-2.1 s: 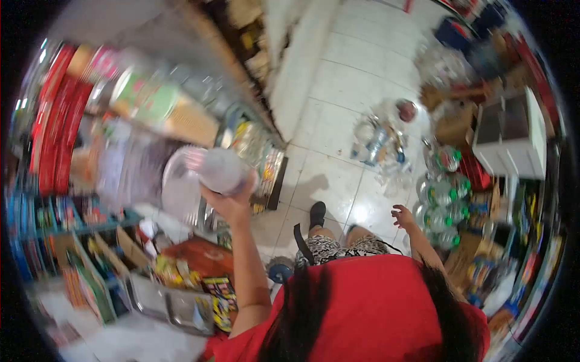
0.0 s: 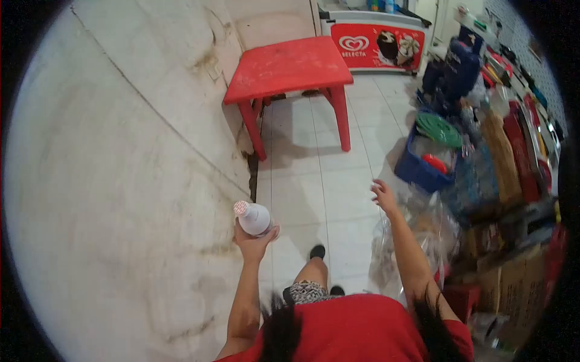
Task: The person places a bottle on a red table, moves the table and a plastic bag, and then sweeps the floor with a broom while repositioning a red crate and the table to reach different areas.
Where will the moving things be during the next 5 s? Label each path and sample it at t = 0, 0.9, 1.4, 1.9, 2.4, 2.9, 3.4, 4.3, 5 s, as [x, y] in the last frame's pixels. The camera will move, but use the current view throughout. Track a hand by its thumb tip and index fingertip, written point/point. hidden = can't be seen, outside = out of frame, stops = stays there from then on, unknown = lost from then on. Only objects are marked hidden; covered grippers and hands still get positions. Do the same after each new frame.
white plastic bottle: [254, 219] [291, 58] [301, 292] stops
red plastic table: [288, 68] [288, 68] [292, 54] [290, 66] [298, 103] [311, 166] [304, 218] [315, 249] [333, 254]
left hand: [275, 230]/[252, 216] [299, 61]/[286, 59] [265, 83]/[270, 89] [262, 99]/[271, 106] [266, 153]/[276, 155] [264, 238]/[278, 233] [256, 293]/[271, 284] [272, 314]/[279, 313] [371, 339]/[369, 334]
right hand: [372, 188]/[373, 182] [349, 90]/[347, 96] [337, 76]/[333, 79] [347, 94]/[341, 99] [371, 150]/[362, 157] [384, 231]/[376, 234] [383, 285]/[371, 286] [383, 329]/[385, 325] outside

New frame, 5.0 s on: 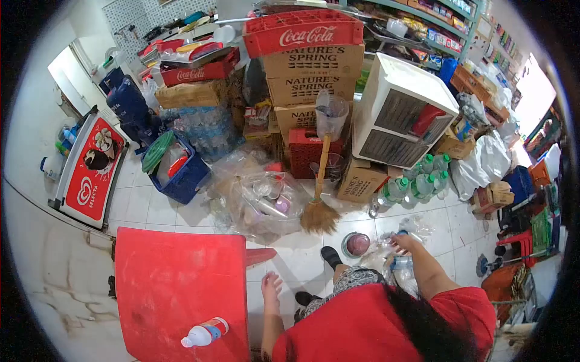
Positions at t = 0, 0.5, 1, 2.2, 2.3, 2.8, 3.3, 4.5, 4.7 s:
large clear plastic bag of trash: [263, 199] [263, 199] [263, 199] [254, 190] [257, 195] [255, 188] [242, 178] [396, 240] [423, 251]
left hand: [273, 274]/[273, 273] [291, 225]/[287, 225] [277, 215]/[273, 216] [241, 189]/[228, 185] [239, 196]/[223, 197] [229, 183]/[231, 188] [212, 170]/[215, 170] [421, 249]/[419, 249] [452, 244]/[452, 253]
right hand: [391, 238]/[391, 241] [391, 222]/[390, 216] [381, 227]/[380, 225] [259, 174]/[260, 164] [260, 171]/[261, 167] [262, 151]/[259, 150] [246, 131]/[243, 130] [449, 205]/[444, 203] [473, 224]/[471, 222]

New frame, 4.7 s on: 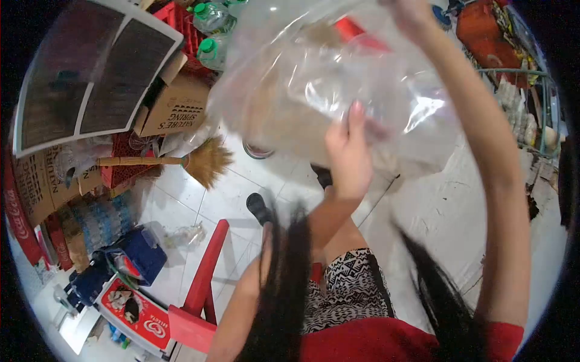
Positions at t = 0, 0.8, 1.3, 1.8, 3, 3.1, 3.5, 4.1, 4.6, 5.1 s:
large clear plastic bag of trash: [335, 91] [403, 56] [403, 56] [403, 56] hidden hidden hidden hidden hidden hidden
red Coca-Cola crate: hidden hidden hidden hidden hidden hidden [30, 257] [93, 333] [122, 337] [126, 330]
left hand: [355, 104]/[376, 122] [339, 146]/[334, 147] [223, 267]/[212, 253] [157, 319]/[160, 316] [112, 328]/[117, 337] [113, 328]/[117, 336] [112, 326]/[116, 334] [134, 337]/[140, 342] [145, 340]/[144, 334] [152, 342]/[155, 340]
right hand: outside [409, 162]/[415, 150] [395, 200]/[394, 196] [216, 245]/[216, 231] unknown

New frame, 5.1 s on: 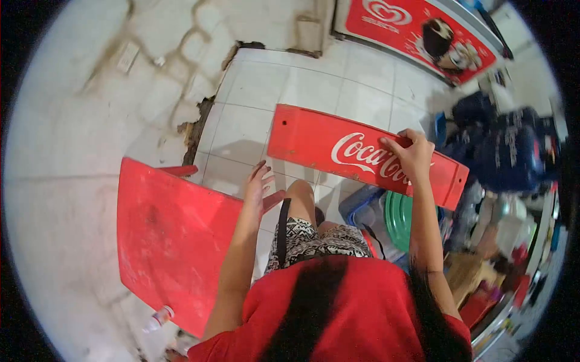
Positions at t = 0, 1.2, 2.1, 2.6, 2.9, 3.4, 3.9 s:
red Coca-Cola crate: [367, 156] [354, 168] [308, 129] [312, 131] [317, 134] [322, 138] [320, 139]
left hand: [265, 164]/[265, 160] [377, 300]/[369, 298] [386, 248]/[375, 250] [381, 242]/[369, 244] [383, 257]/[372, 259] [394, 258]/[383, 260] [398, 277]/[386, 279]
right hand: [389, 134]/[401, 138] [376, 156]/[379, 152] [346, 112]/[345, 103] [361, 139]/[362, 135] [349, 129]/[348, 130] [349, 143]/[351, 138] [312, 123]/[319, 118]

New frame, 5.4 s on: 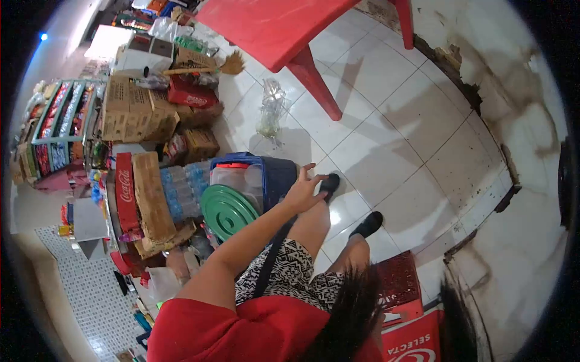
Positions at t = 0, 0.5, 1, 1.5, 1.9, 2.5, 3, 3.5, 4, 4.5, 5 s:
red Coca-Cola crate: [397, 288] [387, 279] stops
straw broom with wooden handle: [210, 69] [210, 69] [210, 69] [210, 69] [210, 69] [203, 73] [205, 76] [202, 65] [225, 76] [318, 179] [364, 184]
left hand: [324, 193]/[326, 175] [243, 162]/[242, 160] [200, 131]/[197, 128] [164, 96]/[167, 98] [156, 72]/[153, 71] [154, 66]/[159, 65] [157, 64]/[162, 66] [162, 47]/[163, 49] [143, 47]/[145, 42] [204, 113]/[213, 113] [374, 108]/[390, 108]
right hand: [379, 309]/[386, 308] [390, 201]/[394, 199] [219, 89]/[224, 90] [178, 60]/[181, 62] [178, 54]/[182, 49] [187, 72]/[200, 69] [203, 89]/[214, 84] [202, 85]/[210, 82] [166, 41]/[176, 44] [251, 123]/[252, 108] [324, 170]/[341, 178]

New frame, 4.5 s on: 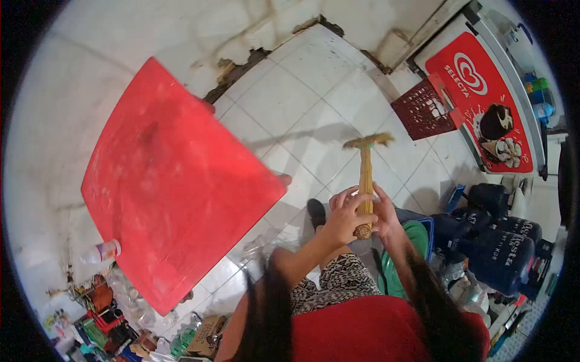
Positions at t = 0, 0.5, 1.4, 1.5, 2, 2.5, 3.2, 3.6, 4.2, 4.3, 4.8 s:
straw broom with wooden handle: [366, 172] [360, 134] [381, 88] [379, 57] [359, 69] [332, 75] [313, 69] [345, 74] [345, 103] [356, 83] [357, 146]
left hand: [371, 232]/[372, 221] [354, 88]/[350, 79] [370, 118]/[363, 121] [379, 116]/[373, 118] [378, 116]/[373, 119] [382, 129]/[376, 132] [380, 142]/[374, 145] [373, 135]/[371, 140] [379, 140]/[373, 142] [379, 139]/[374, 141] [386, 165]/[380, 168]
right hand: [373, 187]/[354, 193] [396, 128]/[390, 125] [422, 64]/[416, 64] [416, 48]/[412, 49] [412, 49]/[405, 44] [365, 62]/[359, 58] [336, 58]/[332, 54] [396, 46]/[389, 43] [405, 66]/[399, 65] [414, 63]/[409, 62] [397, 111]/[395, 115]

